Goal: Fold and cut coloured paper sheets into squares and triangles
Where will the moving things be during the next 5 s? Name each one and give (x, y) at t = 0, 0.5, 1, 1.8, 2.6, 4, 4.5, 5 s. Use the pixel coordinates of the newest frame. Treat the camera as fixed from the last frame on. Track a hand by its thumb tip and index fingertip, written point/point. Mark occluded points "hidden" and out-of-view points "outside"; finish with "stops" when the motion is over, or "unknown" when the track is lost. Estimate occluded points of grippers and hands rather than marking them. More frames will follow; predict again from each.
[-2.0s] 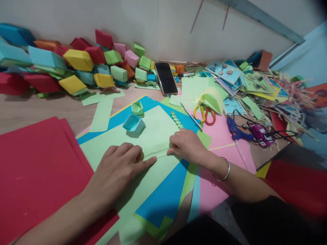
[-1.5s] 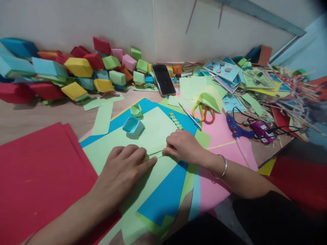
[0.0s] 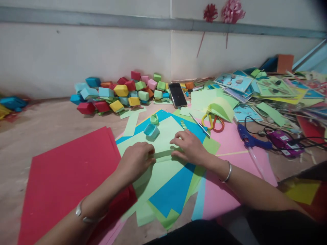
light green paper strip: (163, 154) (165, 158) (167, 159) (168, 159) (167, 157) (172, 153) (169, 151) (168, 153)
left hand: (152, 156)/(152, 157) (157, 153)/(158, 157) (152, 157)/(154, 163) (152, 158)/(153, 163) (155, 159)/(155, 157) (160, 153)/(167, 148) (154, 153)/(159, 159) (157, 153)/(158, 156)
right hand: (171, 154)/(172, 145) (172, 151)/(173, 154) (177, 149)/(177, 154) (177, 147)/(180, 154) (175, 149)/(176, 152) (178, 149)/(179, 150) (176, 147)/(174, 148) (176, 152)/(178, 154)

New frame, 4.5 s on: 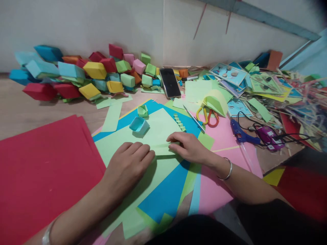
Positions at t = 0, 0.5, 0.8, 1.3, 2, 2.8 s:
light green paper strip: (161, 150) (160, 151) (157, 150) (158, 150) (160, 158) (157, 154)
left hand: (143, 153)/(150, 158) (147, 151)/(148, 154) (144, 148)/(145, 153) (146, 150)/(145, 154) (154, 158)/(151, 163) (147, 156)/(147, 159)
right hand: (169, 145)/(168, 145) (169, 149)/(170, 151) (167, 146)/(170, 147) (167, 144)/(168, 145) (165, 152)/(165, 156) (169, 148)/(169, 153)

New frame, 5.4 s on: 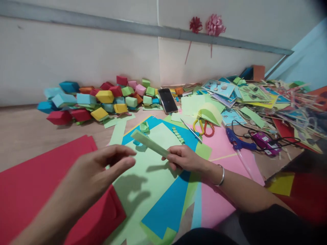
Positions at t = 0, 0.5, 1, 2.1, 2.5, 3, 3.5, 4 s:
light green paper strip: (152, 145) (153, 161) (157, 163) (160, 156) (160, 158) (161, 163) (161, 159) (156, 161)
right hand: (165, 157)/(163, 163) (169, 159)/(155, 156) (163, 164)/(167, 167) (162, 160)/(164, 153) (166, 155)/(168, 160) (162, 162)/(164, 166) (163, 163)/(167, 162) (177, 139)/(177, 143)

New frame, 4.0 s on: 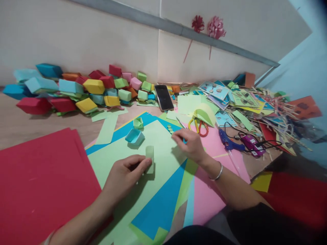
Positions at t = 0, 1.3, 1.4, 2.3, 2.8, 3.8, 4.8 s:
light green paper strip: (150, 159) (150, 155) (150, 155) (151, 155) (150, 157) (158, 169) (151, 160)
pen-shaped craft knife: (183, 127) (160, 159) (160, 159) (160, 158) (161, 160) (166, 167) (160, 160)
left hand: (153, 160)/(151, 168) (149, 160)/(153, 161) (149, 160)/(153, 160) (151, 161)/(153, 162) (150, 158)/(152, 163) (163, 172)/(164, 180) (154, 162)/(156, 166)
right hand: (173, 138)/(172, 142) (158, 158)/(150, 151) (157, 159)/(149, 153) (156, 156)/(150, 150) (167, 154)/(150, 152) (160, 163)/(163, 170) (161, 161)/(155, 160)

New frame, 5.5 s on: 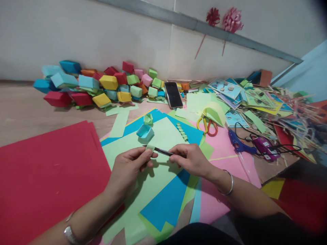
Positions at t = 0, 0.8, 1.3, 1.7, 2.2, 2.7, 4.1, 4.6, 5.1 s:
light green paper strip: (150, 148) (163, 159) (165, 163) (167, 165) (163, 158) (163, 157) (161, 154) stops
pen-shaped craft knife: (167, 153) (174, 159) (181, 160) (184, 162) (177, 155) (178, 154) (170, 158) stops
left hand: (156, 150)/(155, 153) (169, 160)/(167, 168) (172, 163)/(170, 169) (173, 166)/(172, 170) (167, 160)/(165, 165) (169, 160)/(167, 164) (162, 155)/(161, 160) stops
right hand: (170, 158)/(167, 159) (165, 159)/(164, 159) (169, 158)/(170, 163) (169, 159)/(171, 167) (170, 158)/(162, 152) (173, 157)/(161, 149) (166, 159)/(166, 151) (164, 159)/(160, 154) (164, 162)/(160, 155)

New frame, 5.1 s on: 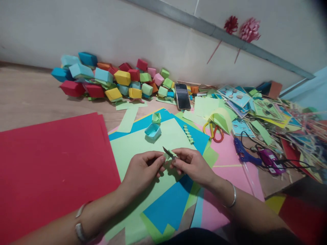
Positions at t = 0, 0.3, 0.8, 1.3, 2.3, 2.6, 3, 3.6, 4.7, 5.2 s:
light green paper strip: (169, 155) (168, 155) (168, 156) (171, 162) (164, 151) (170, 153) (174, 162) (171, 161) (173, 166) (170, 158)
pen-shaped craft knife: (176, 159) (176, 160) (177, 158) (181, 161) (188, 160) (214, 151) stops
left hand: (170, 156)/(169, 161) (170, 156)/(170, 160) (172, 156)/(170, 163) (174, 164)/(172, 169) (170, 153)/(159, 153) (172, 158)/(163, 158) (177, 165)/(171, 164) (169, 161)/(168, 160) (176, 168)/(171, 169) unknown
right hand: (171, 163)/(166, 155) (170, 163)/(166, 156) (177, 158)/(167, 152) (173, 159)/(173, 161) (188, 162)/(182, 158) (196, 145)/(190, 140) (177, 161)/(171, 159) (174, 160)/(173, 161) (176, 161)/(175, 158) (174, 155)/(171, 154)

